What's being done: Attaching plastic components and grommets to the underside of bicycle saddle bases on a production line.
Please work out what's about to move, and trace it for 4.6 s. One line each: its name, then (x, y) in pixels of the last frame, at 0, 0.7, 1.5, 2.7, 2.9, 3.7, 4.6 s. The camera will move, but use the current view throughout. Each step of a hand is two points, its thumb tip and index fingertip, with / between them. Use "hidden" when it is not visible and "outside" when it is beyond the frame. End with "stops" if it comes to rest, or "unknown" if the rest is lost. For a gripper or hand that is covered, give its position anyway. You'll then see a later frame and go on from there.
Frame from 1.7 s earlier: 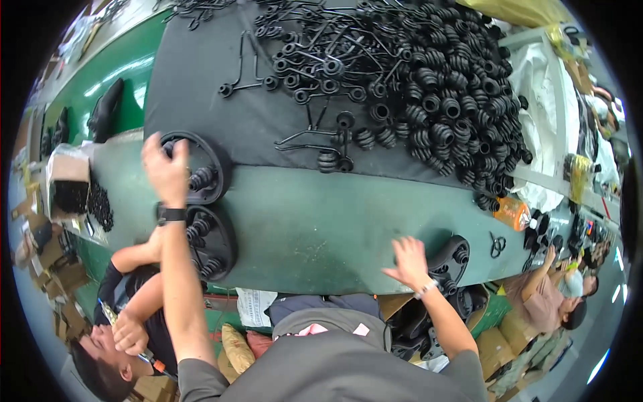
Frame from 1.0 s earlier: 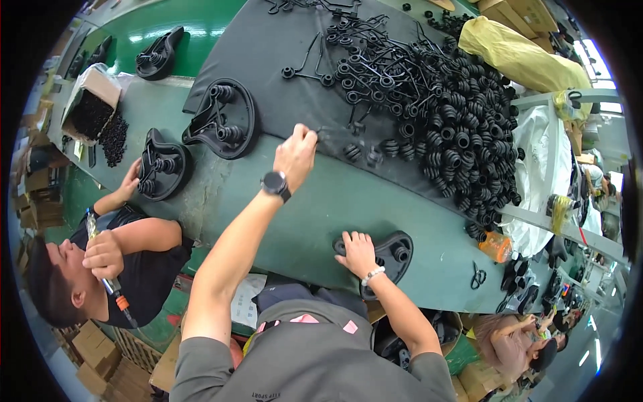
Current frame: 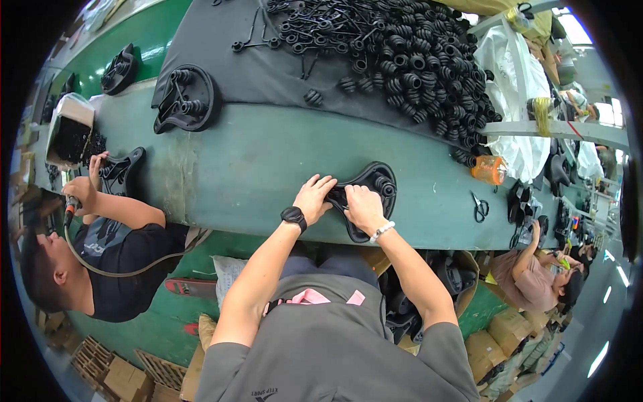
black saddle base: (366, 200) (366, 197) (332, 195) (197, 181) stops
black saddle base: hidden hidden hidden (402, 304) (412, 297) (317, 186) (320, 185)
black saddle base: hidden hidden hidden (476, 293) (476, 293) (432, 275) (401, 183)
black wire saddle rail: (357, 201) (363, 201) (331, 200) (189, 182) stops
left hand: (326, 206)/(333, 180) (381, 193)/(371, 171) (351, 190)/(327, 154) (382, 296)/(388, 279) (395, 296)/(384, 267) (299, 202)/(290, 199) (301, 125)/(282, 117)
right hand: (347, 209)/(350, 193) (353, 231)/(367, 220) (338, 223)/(359, 209) (392, 304)/(386, 301) (371, 304)/(368, 299) (419, 285)/(413, 281) (412, 106)/(418, 103)

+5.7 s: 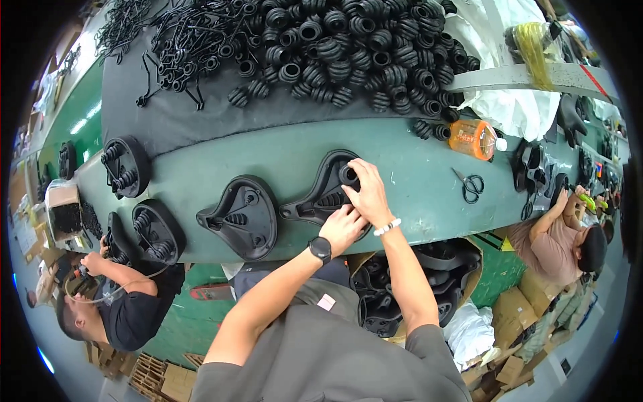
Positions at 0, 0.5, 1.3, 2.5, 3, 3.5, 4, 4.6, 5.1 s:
black saddle base: (242, 216) (242, 216) (242, 216) (242, 219) (254, 226) (254, 222) stops
black wire saddle rail: hidden hidden hidden hidden (208, 33) (227, 231) (230, 235) (225, 237) (247, 224)
black ribbed rubber spring: (349, 175) (345, 173) hidden (296, 191) stops
black ribbed rubber spring: (352, 217) (351, 219) hidden hidden (314, 236) stops
black ribbed rubber spring: hidden hidden (321, 168) (244, 205) (244, 205) (244, 205) (244, 205) (244, 205) (255, 198)
black ribbed rubber spring: hidden hidden (248, 171) (240, 251) (240, 251) (240, 251) hidden hidden (266, 242)
left hand: (360, 233)/(365, 216) (354, 237)/(355, 212) (262, 178)/(240, 154) (243, 223)/(224, 208) (235, 229)/(228, 220) (233, 241)/(227, 213) (233, 236)/(226, 211) (232, 240)/(223, 208) (267, 200)/(253, 188)
right hand: (346, 187)/(352, 164) (336, 188)/(347, 160) (317, 185)/(324, 156) (253, 152)/(260, 125) (247, 19)/(242, 1) (257, 242)/(247, 225) (244, 238)/(236, 228) (234, 242)/(220, 225) (266, 247)/(284, 229)

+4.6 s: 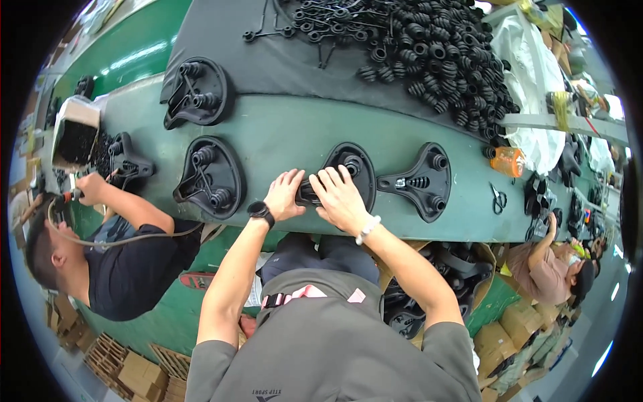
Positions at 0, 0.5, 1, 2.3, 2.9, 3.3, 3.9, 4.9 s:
black saddle base: (342, 184) (339, 185) (339, 187) (275, 128) stops
black saddle base: (421, 182) (421, 182) (421, 182) (384, 195) (425, 139) (391, 177) (393, 171) (389, 180)
black wire saddle rail: (334, 188) (342, 186) (339, 188) (269, 127) stops
black wire saddle rail: hidden hidden hidden outside (427, 82) (404, 171) (403, 170) (409, 174)
black ribbed rubber spring: (438, 204) (438, 204) (438, 204) (438, 204) hidden hidden hidden (399, 204)
black ribbed rubber spring: (353, 165) (353, 164) hidden hidden (283, 102) stops
black ribbed rubber spring: hidden (352, 210) hidden (285, 151) stops
left hand: (300, 207)/(300, 171) (360, 170)/(346, 157) (366, 173)/(342, 139) (343, 21)/(322, 11) (349, 138)/(371, 141) (351, 189)/(357, 155) (352, 180)/(357, 149) (362, 195)/(374, 156)
right hand: (321, 204)/(317, 179) (346, 217)/(359, 205) (347, 213)/(373, 203) (413, 192)/(420, 198) (419, 129)/(380, 112) (404, 190)/(413, 174) (365, 185)/(374, 158) (384, 206)/(398, 198)

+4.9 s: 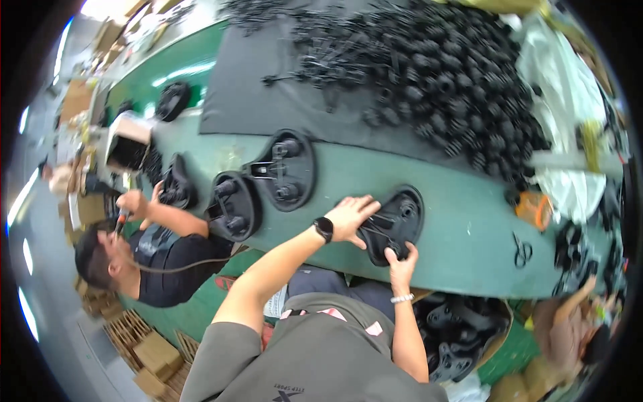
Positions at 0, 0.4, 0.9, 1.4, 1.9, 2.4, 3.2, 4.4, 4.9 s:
black saddle base: (392, 225) (390, 208) (202, 122) (206, 146) (198, 146) (202, 151) stops
black saddle base: hidden hidden hidden hidden (405, 329) (393, 312) (426, 269) (340, 223) (341, 229)
black saddle base: hidden hidden hidden hidden (405, 362) (405, 362) (406, 358) (412, 337) (449, 300)
black wire saddle rail: (387, 228) (383, 212) (203, 122) (205, 148) (192, 142) (193, 144) (196, 150) stops
black ribbed rubber spring: (396, 250) (411, 238) hidden hidden hidden hidden hidden hidden hidden
left hand: (361, 238)/(376, 201) (352, 228)/(368, 197) (217, 142)/(188, 137) (215, 168)/(190, 160) (190, 159)/(168, 151) (403, 312)/(422, 307) (400, 275)/(388, 260) (329, 240)/(326, 239) (332, 248)/(317, 260)
right hand: (386, 250)/(405, 242) (401, 242)/(413, 230) (289, 185)/(298, 172) (345, 244)/(352, 240) (379, 300)/(382, 299) (405, 313)/(402, 315) (397, 343)/(400, 353) (408, 345)/(403, 345) (464, 314)/(466, 305)

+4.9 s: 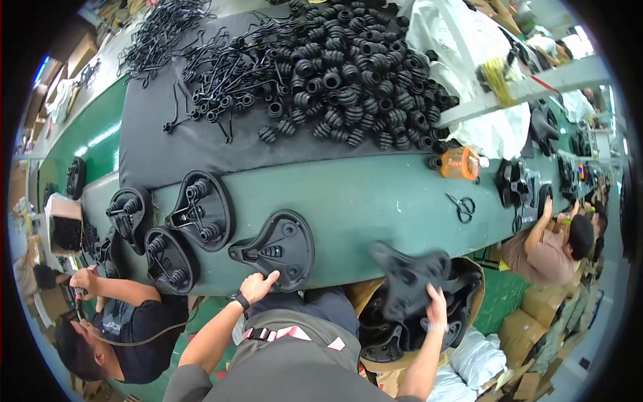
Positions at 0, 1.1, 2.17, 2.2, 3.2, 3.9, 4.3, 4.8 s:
black saddle base: (410, 279) (358, 224) stops
black ribbed rubber spring: hidden hidden hidden hidden (389, 151) (285, 235) stops
black ribbed rubber spring: hidden hidden hidden hidden (330, 122) (273, 275) (278, 276) (283, 275)
left hand: (275, 271)/(267, 287) (371, 252)/(365, 229) (382, 257)/(383, 240) (383, 256)/(384, 239) (349, 138)/(357, 120) (269, 270)/(269, 265) (294, 278)/(281, 261) (293, 284)/(287, 264)
right hand: (430, 286)/(429, 277) (373, 214)/(378, 194) (371, 217)/(371, 195) (371, 217)/(371, 195) (395, 152)/(396, 147) (286, 236)/(288, 224) (285, 236)/(290, 215) (284, 243)/(280, 223)

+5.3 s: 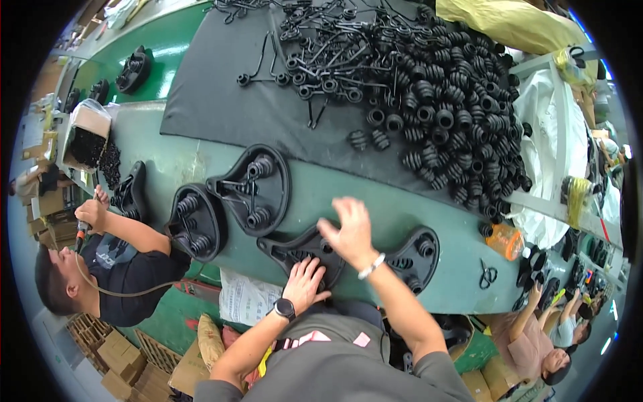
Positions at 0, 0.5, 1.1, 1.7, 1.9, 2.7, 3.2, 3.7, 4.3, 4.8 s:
black saddle base: (304, 255) (311, 260) (319, 257) (311, 263) (313, 259) (315, 261) (314, 261) (316, 259) (316, 254) (324, 257)
black wire saddle rail: hidden (361, 75) (314, 264) (308, 269) (316, 264) (316, 265) (314, 266) (315, 265) (317, 258) (322, 260)
black ribbed rubber spring: (315, 279) (316, 286) (318, 288) (321, 290) (332, 284) (328, 287) (328, 285) (328, 284) (329, 278) (336, 280)
left hand: (328, 293)/(322, 266) (283, 273)/(276, 254) (280, 270)/(279, 245) (297, 276)/(286, 239) (341, 258)/(330, 228) (338, 246)/(327, 233) (333, 266)/(321, 233) (337, 257)/(321, 236) (338, 251)/(314, 213) (297, 269)/(314, 253)
right hand: (323, 223)/(336, 201) (379, 85)/(378, 77) (307, 276)/(308, 268) (312, 292)/(331, 272) (319, 290)/(343, 274) (318, 293)/(336, 275) (313, 292)/(338, 279) (320, 292)/(339, 280) (324, 282)/(350, 266) (331, 285)/(351, 266)

